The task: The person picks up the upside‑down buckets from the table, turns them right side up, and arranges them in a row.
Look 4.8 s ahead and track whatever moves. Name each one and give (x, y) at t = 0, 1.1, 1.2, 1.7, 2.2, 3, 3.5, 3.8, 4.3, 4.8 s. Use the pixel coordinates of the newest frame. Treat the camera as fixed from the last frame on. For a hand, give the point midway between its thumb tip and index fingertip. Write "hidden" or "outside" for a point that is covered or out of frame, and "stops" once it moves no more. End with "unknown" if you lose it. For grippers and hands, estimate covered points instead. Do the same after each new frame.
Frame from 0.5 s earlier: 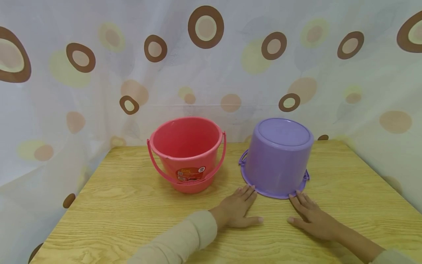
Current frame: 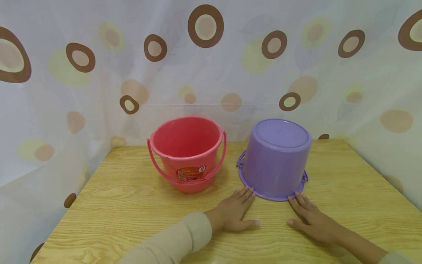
purple plastic bucket: (275, 160) (276, 160) (276, 160) (275, 160) (276, 161) (276, 161) (278, 157) (279, 155) (280, 152) (281, 148)
right hand: (291, 204) (305, 183) (306, 184) (303, 183) (299, 182) (299, 184) (304, 182) (306, 180) (310, 175) (311, 172)

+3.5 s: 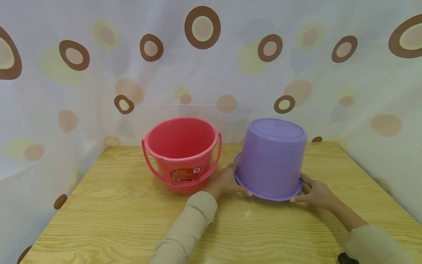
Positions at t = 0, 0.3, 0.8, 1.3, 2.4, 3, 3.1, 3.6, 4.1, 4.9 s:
purple plastic bucket: (272, 159) (274, 157) (275, 153) (275, 150) (277, 137) (285, 146) (285, 148) (285, 154) (281, 156) (278, 157)
left hand: (251, 174) (249, 173) (249, 169) (249, 166) (244, 150) (246, 140) (246, 139) (248, 135) (245, 135) (247, 131)
right hand: (297, 184) (300, 182) (303, 177) (305, 174) (313, 158) (327, 144) (328, 141) (328, 138) (320, 138) (313, 134)

